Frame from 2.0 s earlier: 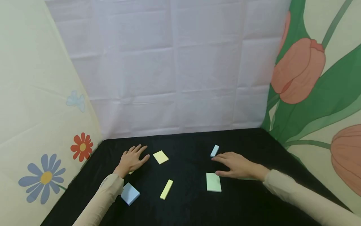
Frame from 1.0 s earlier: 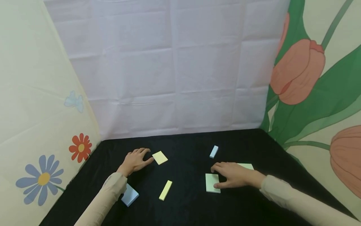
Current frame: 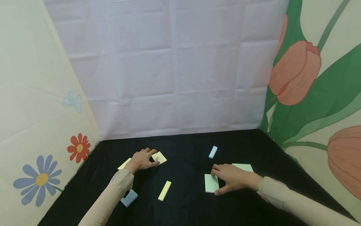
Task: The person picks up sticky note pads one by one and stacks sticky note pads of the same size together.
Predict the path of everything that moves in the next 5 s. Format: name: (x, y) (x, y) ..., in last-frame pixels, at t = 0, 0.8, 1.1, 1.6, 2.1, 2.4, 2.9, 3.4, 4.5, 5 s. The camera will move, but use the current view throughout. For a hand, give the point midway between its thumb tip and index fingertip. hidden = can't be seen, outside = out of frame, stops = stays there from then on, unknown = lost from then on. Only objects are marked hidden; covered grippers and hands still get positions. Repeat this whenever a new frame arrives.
right hand: (221, 186) (221, 187) (221, 186) (221, 186) (222, 185) (222, 184) (223, 184) (225, 184) (230, 188) (230, 188)

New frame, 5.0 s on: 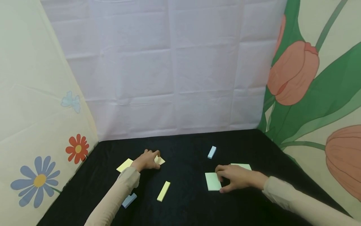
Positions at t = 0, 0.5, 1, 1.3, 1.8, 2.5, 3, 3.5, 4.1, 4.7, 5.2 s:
yellow square sticky note pad: (158, 160) (158, 160) (157, 160) (158, 161) (158, 161) (158, 160) (158, 160) (160, 158) (166, 160) (173, 162) (178, 163)
left hand: (167, 163) (167, 163) (167, 162) (167, 164) (169, 164) (170, 163) (169, 163) (171, 162) (178, 162) (184, 165) (189, 166)

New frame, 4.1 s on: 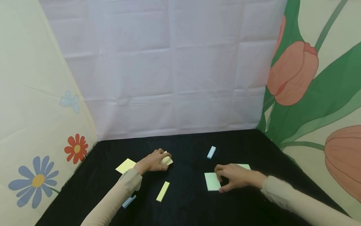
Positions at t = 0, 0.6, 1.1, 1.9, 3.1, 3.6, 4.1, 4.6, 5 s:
yellow square sticky note pad: (166, 160) (172, 162) (178, 163) (187, 165) (198, 168) (204, 170) (208, 174) (211, 177) (213, 179)
left hand: (177, 162) (184, 165) (188, 167) (198, 169) (209, 172) (214, 174) (220, 178) (222, 181) (221, 183)

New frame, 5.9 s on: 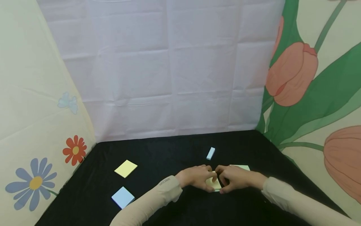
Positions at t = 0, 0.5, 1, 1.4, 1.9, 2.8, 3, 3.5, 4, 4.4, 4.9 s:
left hand: (222, 187) (222, 188) (222, 188) (222, 188) (223, 188) (218, 178) (217, 176) (216, 174) (213, 171) (209, 171) (204, 169)

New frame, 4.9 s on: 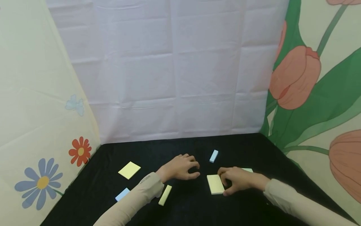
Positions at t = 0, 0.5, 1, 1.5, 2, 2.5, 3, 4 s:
left hand: (206, 172) (201, 170) (197, 170) (192, 168) (183, 169) (175, 170) (171, 171) (162, 175)

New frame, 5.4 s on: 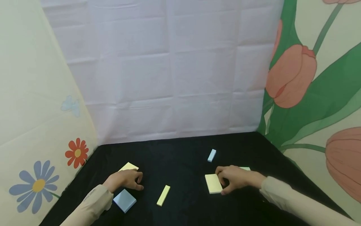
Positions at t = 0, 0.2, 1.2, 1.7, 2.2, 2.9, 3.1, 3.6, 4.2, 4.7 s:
blue square sticky note pad: (125, 201) (125, 201) (125, 201) (125, 201) (125, 201) (125, 200) (124, 200) (124, 199) (125, 194) (127, 191)
left hand: (147, 187) (146, 188) (144, 194) (142, 196) (141, 196) (141, 196) (141, 197) (141, 195) (143, 190) (146, 187)

